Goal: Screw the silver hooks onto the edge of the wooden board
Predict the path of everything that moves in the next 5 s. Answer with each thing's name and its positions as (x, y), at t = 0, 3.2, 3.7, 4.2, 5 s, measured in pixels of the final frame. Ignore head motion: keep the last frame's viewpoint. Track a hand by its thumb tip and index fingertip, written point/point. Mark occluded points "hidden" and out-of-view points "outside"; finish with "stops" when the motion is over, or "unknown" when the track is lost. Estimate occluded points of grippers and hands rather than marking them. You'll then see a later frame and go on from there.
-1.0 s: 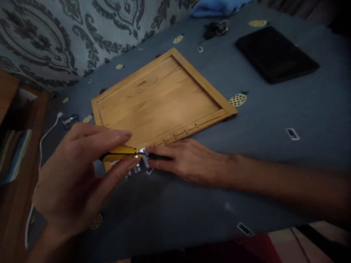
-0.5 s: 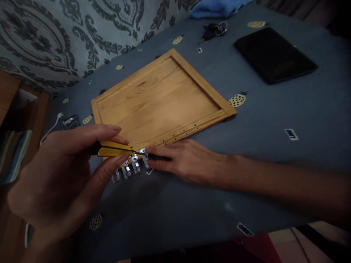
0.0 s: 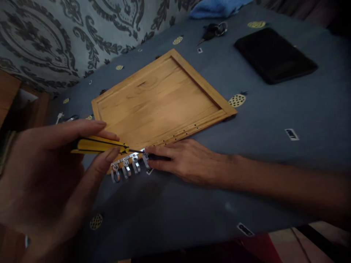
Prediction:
yellow and black screwdriver: (106, 146) hidden (120, 154) (117, 154) (113, 156)

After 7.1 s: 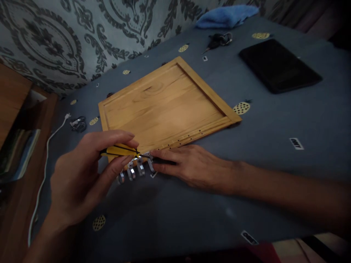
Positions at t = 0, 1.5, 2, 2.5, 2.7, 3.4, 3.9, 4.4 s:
left hand: (127, 156)/(131, 136) (126, 160)/(123, 140) (124, 155)/(123, 139) (126, 157)/(125, 141) (126, 156)/(126, 138) (127, 156)/(125, 130) (122, 157)/(120, 128) (122, 154)/(121, 128)

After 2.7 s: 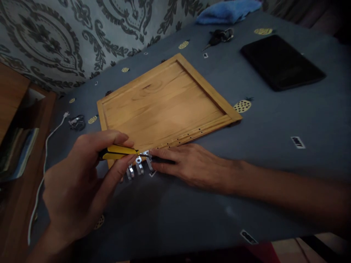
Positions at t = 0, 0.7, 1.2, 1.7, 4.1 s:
left hand: (123, 156)/(123, 137) (125, 155)/(122, 129) (120, 156)/(117, 127) (120, 153)/(118, 126) unknown

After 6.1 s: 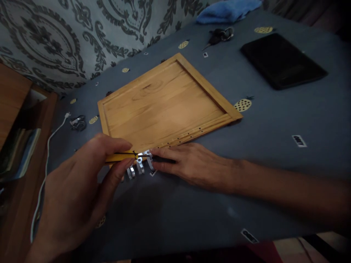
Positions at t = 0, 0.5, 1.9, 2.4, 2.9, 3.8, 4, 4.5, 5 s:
yellow and black screwdriver: (123, 157) (112, 149) (114, 152) (116, 151) (113, 155) (120, 158) (120, 157) (108, 155) (110, 154)
left hand: (125, 160)/(130, 148) (112, 151)/(113, 135) (117, 157)/(116, 131) (115, 157)/(118, 139) (117, 159)/(121, 141) (122, 160)/(120, 152) (123, 158)/(121, 149) (117, 159)/(117, 152) unknown

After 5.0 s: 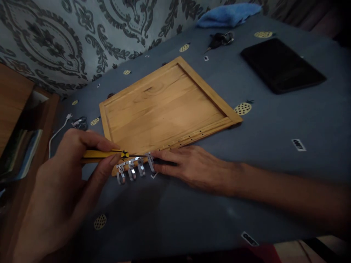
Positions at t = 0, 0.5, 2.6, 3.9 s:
yellow and black screwdriver: (113, 157) (115, 156) (122, 161) (114, 158)

